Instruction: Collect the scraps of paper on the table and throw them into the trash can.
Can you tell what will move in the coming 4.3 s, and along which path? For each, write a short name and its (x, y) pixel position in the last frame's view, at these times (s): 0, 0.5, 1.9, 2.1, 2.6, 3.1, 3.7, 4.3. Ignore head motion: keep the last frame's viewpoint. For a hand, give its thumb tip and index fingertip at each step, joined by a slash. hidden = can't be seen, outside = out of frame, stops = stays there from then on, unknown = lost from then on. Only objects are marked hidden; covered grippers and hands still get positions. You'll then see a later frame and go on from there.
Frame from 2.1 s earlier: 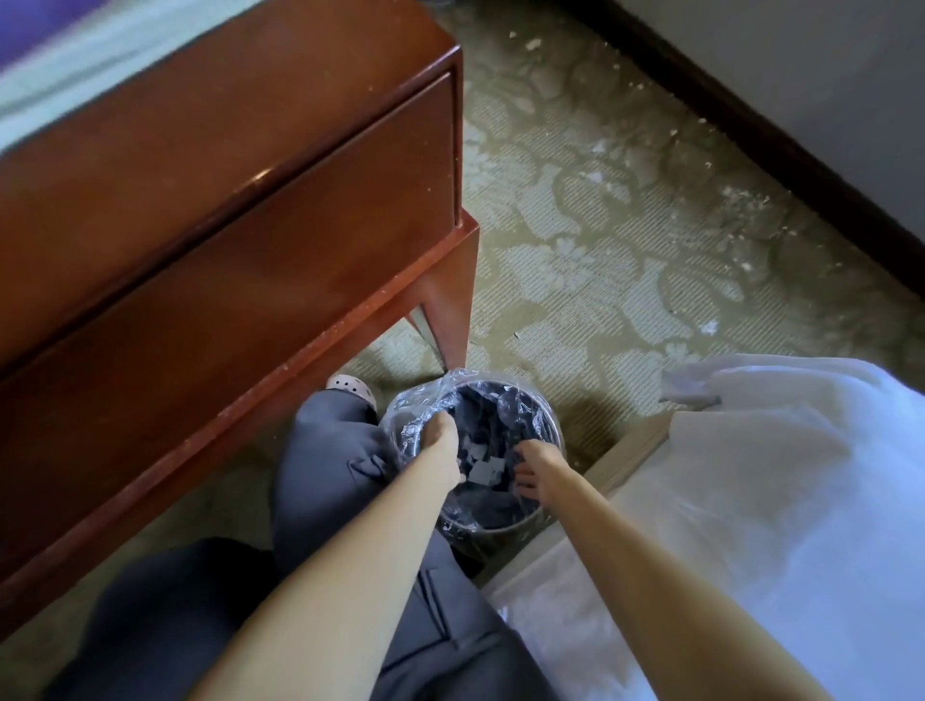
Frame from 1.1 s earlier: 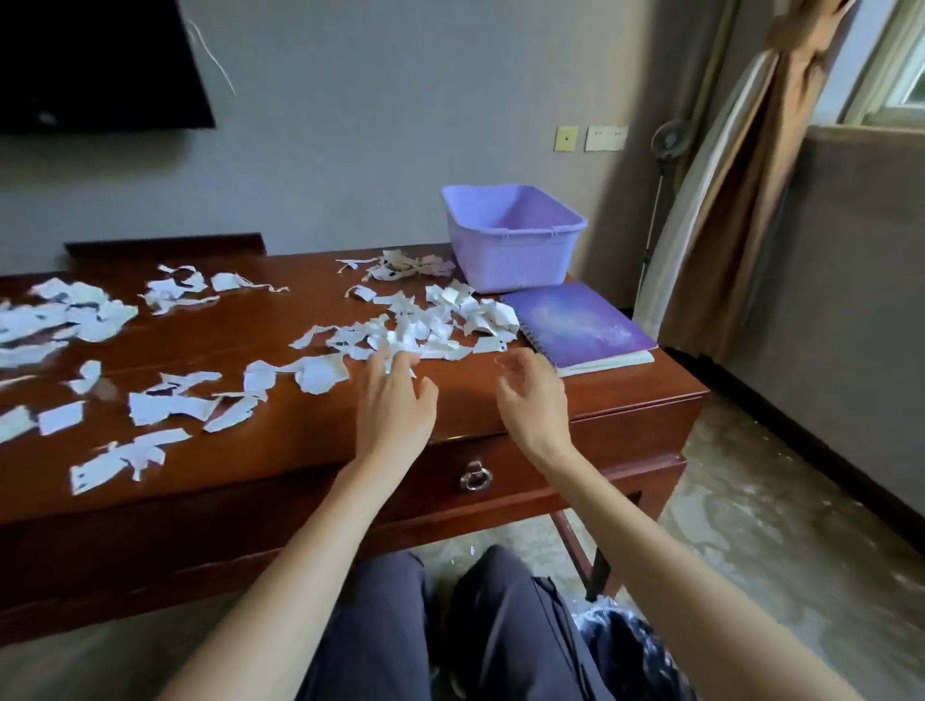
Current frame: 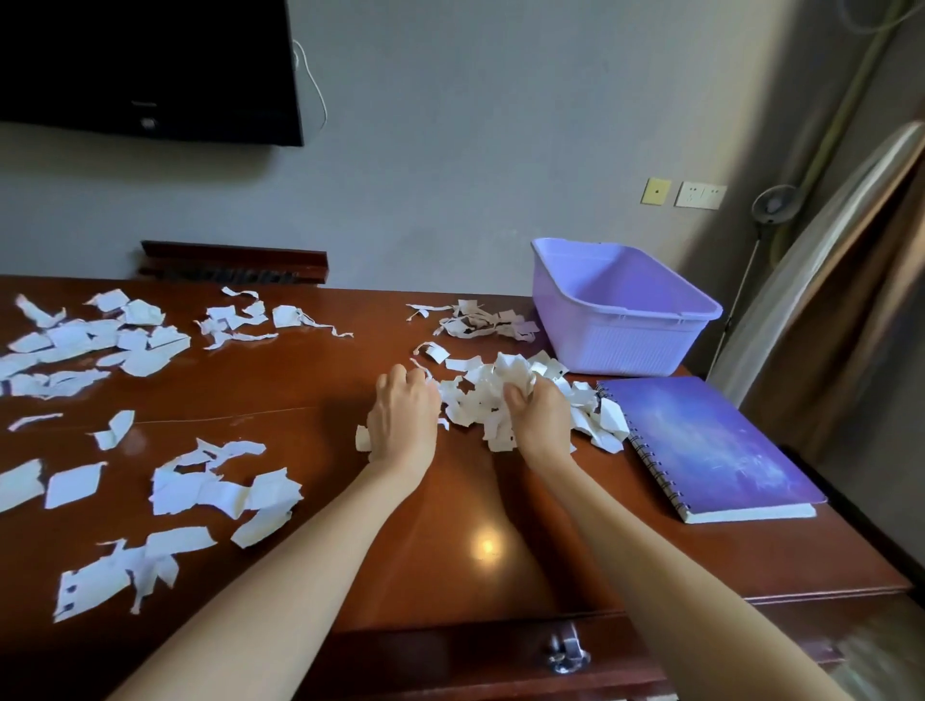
handful of white paper scraps: (415, 390) (540, 320) outside outside hidden hidden hidden hidden
handful of white paper scraps: (520, 382) (638, 330) outside outside hidden hidden hidden hidden
handful of white paper scraps: (195, 509) (195, 509) (195, 509) (195, 509) (195, 509) (195, 509) (212, 500) (249, 468)
left hand: (426, 375)/(416, 368) (522, 305)/(524, 341) outside outside outside (768, 594)/(795, 611) (273, 520)/(226, 468) (236, 439)/(189, 399)
right hand: (515, 383)/(521, 405) (609, 337)/(608, 336) outside outside outside (832, 700)/(815, 682) (369, 509)/(369, 467) (281, 473)/(303, 428)

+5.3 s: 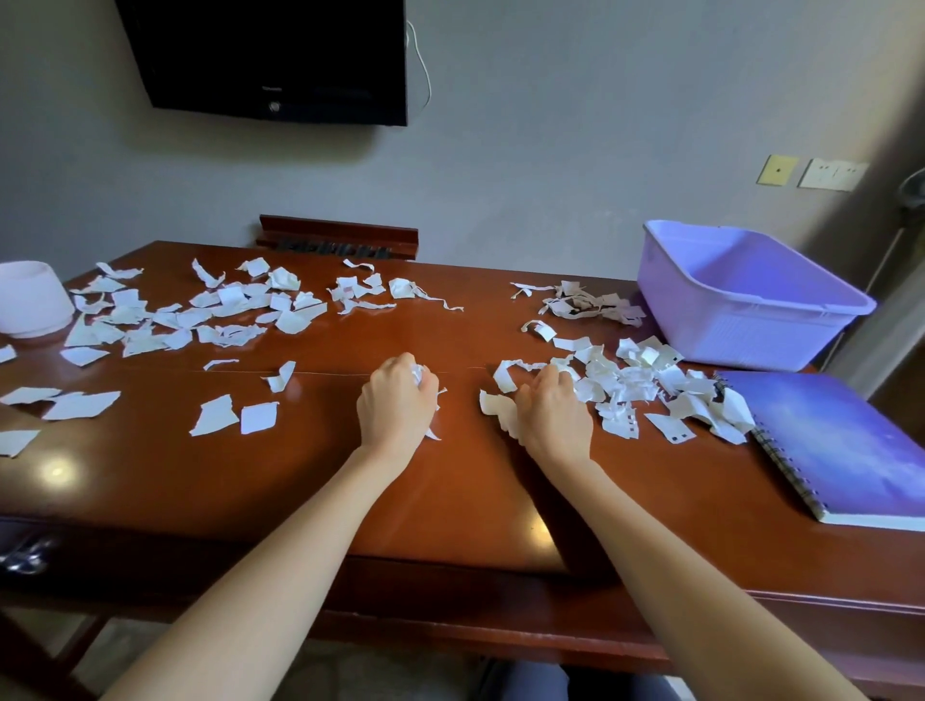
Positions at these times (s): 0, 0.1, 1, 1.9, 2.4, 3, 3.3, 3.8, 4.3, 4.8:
handful of white paper scraps: (421, 390) (427, 393) (584, 362) outside outside outside hidden hidden hidden hidden
handful of white paper scraps: (552, 376) (547, 379) (669, 372) outside outside hidden hidden hidden hidden hidden
handful of white paper scraps: hidden hidden (447, 407) (447, 407) (447, 407) (447, 407) (447, 407) (447, 407) (447, 407) (445, 368)
left hand: (421, 358)/(412, 361) (425, 366)/(413, 367) (568, 335)/(579, 350) outside outside outside outside (645, 493)/(667, 498) (397, 418)/(379, 377) (454, 372)/(449, 338)
right hand: (533, 381)/(540, 384) (516, 382)/(536, 384) (679, 368)/(702, 401) outside outside outside outside (737, 520)/(719, 516) (437, 438)/(486, 369) (496, 377)/(511, 369)

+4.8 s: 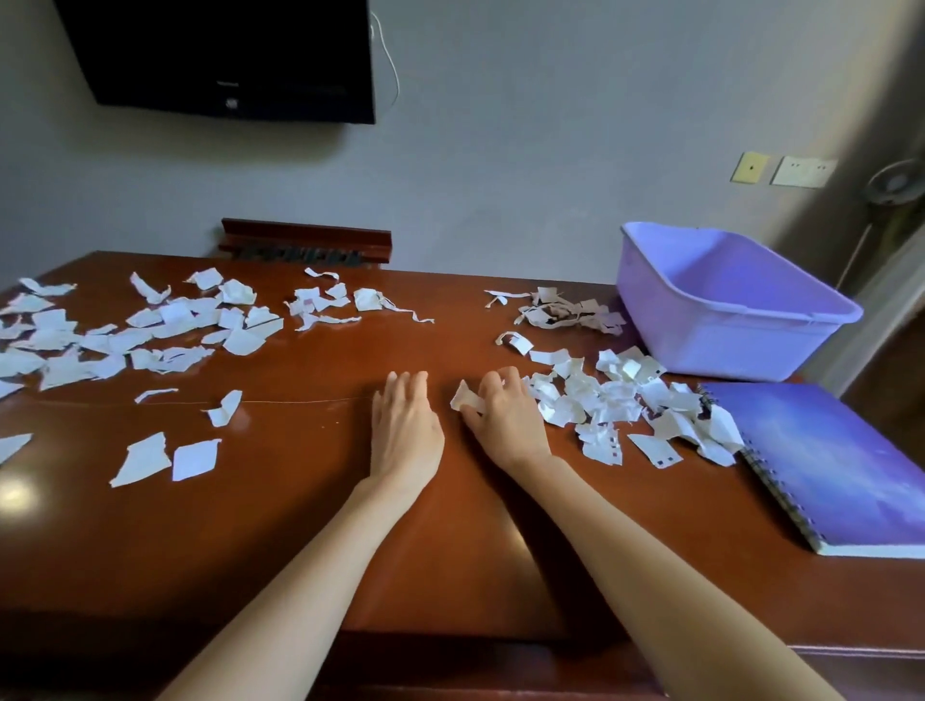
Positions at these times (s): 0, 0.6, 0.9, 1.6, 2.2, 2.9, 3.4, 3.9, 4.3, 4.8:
handful of white paper scraps: (410, 393) (513, 389) (517, 376) (618, 376) outside outside outside outside outside hidden
handful of white paper scraps: (581, 396) (607, 383) (633, 378) (709, 394) outside outside outside outside outside hidden
left hand: (421, 398)/(415, 358) (537, 388)/(526, 373) (511, 362)/(506, 381) (589, 323)/(599, 358) (878, 535)/(907, 577) outside outside outside outside outside
right hand: (468, 400)/(484, 390) (592, 390)/(600, 380) (613, 370)/(626, 387) (709, 378)/(739, 386) outside outside outside outside outside outside

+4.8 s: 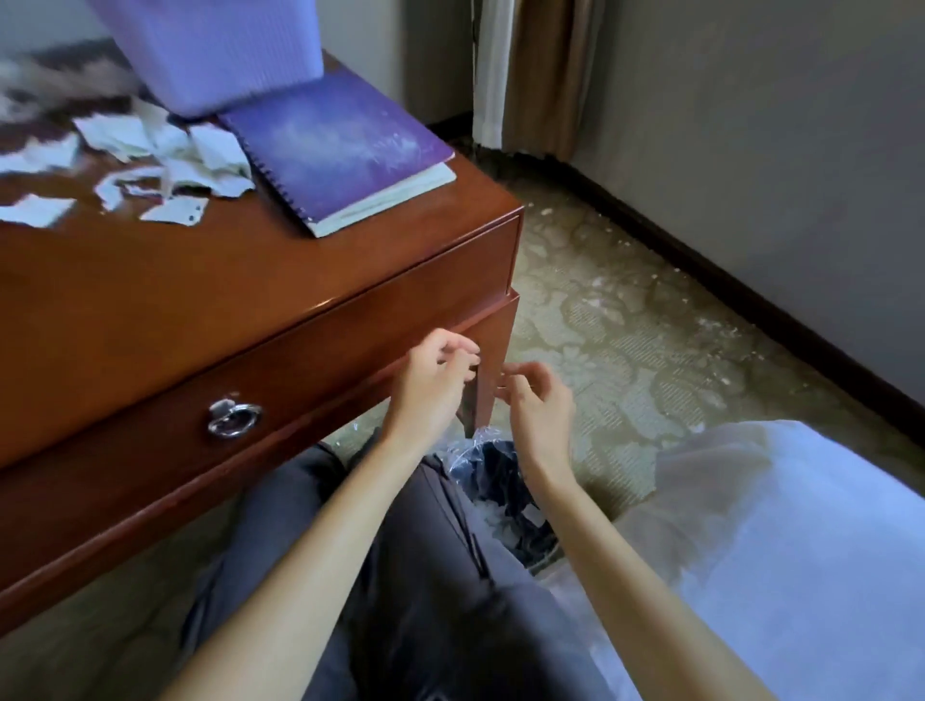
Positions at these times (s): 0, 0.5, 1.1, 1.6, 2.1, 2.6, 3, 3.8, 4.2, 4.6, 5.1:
handful of white paper scraps: outside outside outside (44, 185) (27, 211) outside outside outside outside outside outside
handful of white paper scraps: (195, 166) (195, 166) (152, 195) (189, 172) (190, 166) (191, 172) (180, 186) (157, 212) (160, 211) (149, 223) (209, 130)
left hand: (459, 349)/(483, 349) (5, 263)/(2, 225) (8, 238)/outside (95, 170)/(84, 137) (40, 153)/(44, 158) outside outside outside outside outside outside
right hand: (511, 380)/(492, 374) (170, 240)/(182, 177) (99, 216)/(118, 169) (130, 158)/(170, 151) (142, 152)/(177, 141) (132, 156)/(173, 134) (132, 171)/(182, 158) (99, 212)/(125, 182) (111, 220)/(139, 206) (120, 238)/(126, 214) (150, 140)/(159, 118)

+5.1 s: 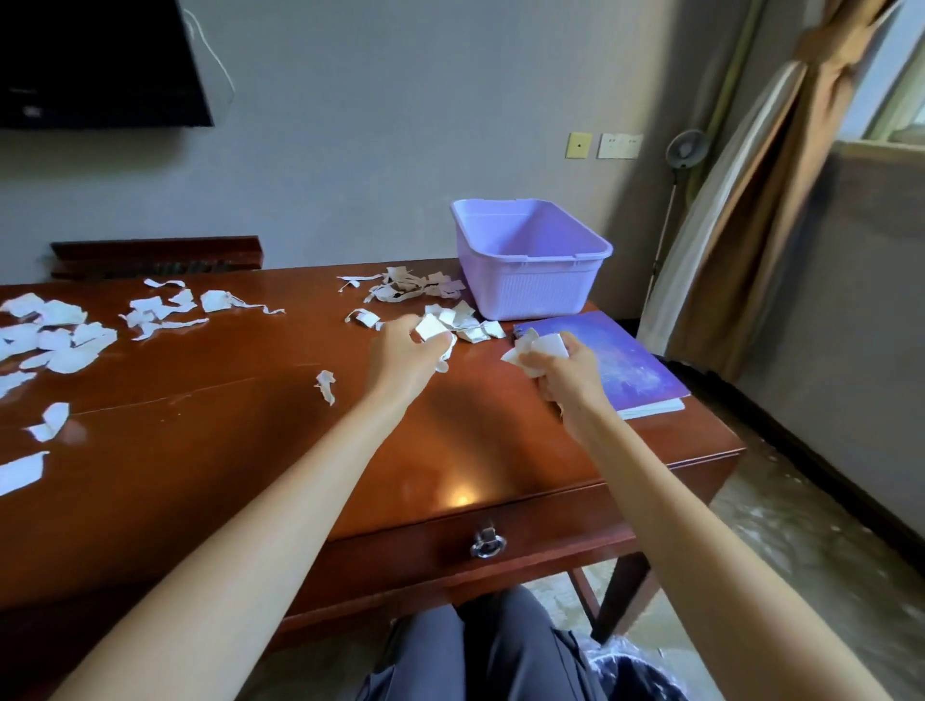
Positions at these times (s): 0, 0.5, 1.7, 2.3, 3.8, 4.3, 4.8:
handful of white paper scraps: (435, 334) (728, 583) outside hidden hidden hidden hidden
handful of white paper scraps: (538, 350) (806, 639) outside hidden hidden hidden hidden
handful of white paper scraps: (376, 321) (376, 321) hidden hidden (374, 320) (401, 325) (405, 335)
handful of white paper scraps: (471, 322) (471, 322) hidden hidden (453, 318) (440, 325) (442, 319)
left hand: (447, 325)/(436, 312) (750, 592)/(746, 594) (616, 678)/(614, 694) (673, 625)/(675, 632) (372, 325)/(377, 321) (409, 320)/(397, 317) (413, 322)/(398, 313)
right hand: (519, 356)/(537, 350) (768, 640)/(803, 648) outside (705, 696)/outside (453, 334)/(463, 300) (435, 339)/(437, 312) (442, 321)/(448, 324)

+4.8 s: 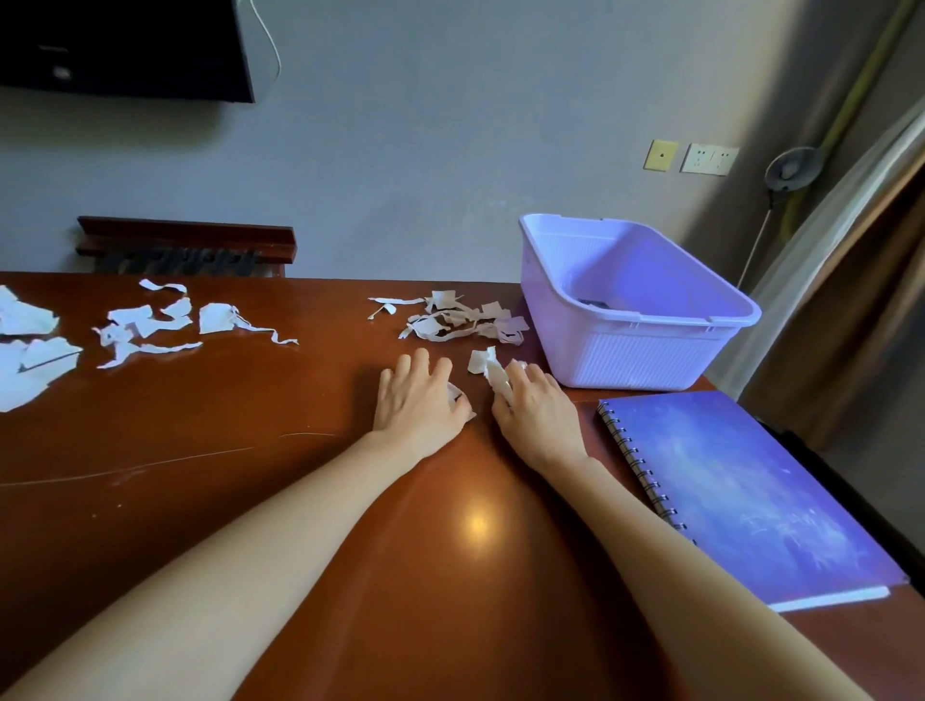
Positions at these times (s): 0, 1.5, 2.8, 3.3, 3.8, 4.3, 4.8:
handful of white paper scraps: (449, 396) outside outside outside hidden hidden hidden
handful of white paper scraps: (502, 380) outside outside outside hidden hidden hidden
left hand: (463, 381)/(443, 363) outside outside outside outside (603, 664)/(633, 672) (427, 444)/(413, 400)
right hand: (503, 387)/(510, 388) outside outside outside outside outside (507, 450)/(559, 395)

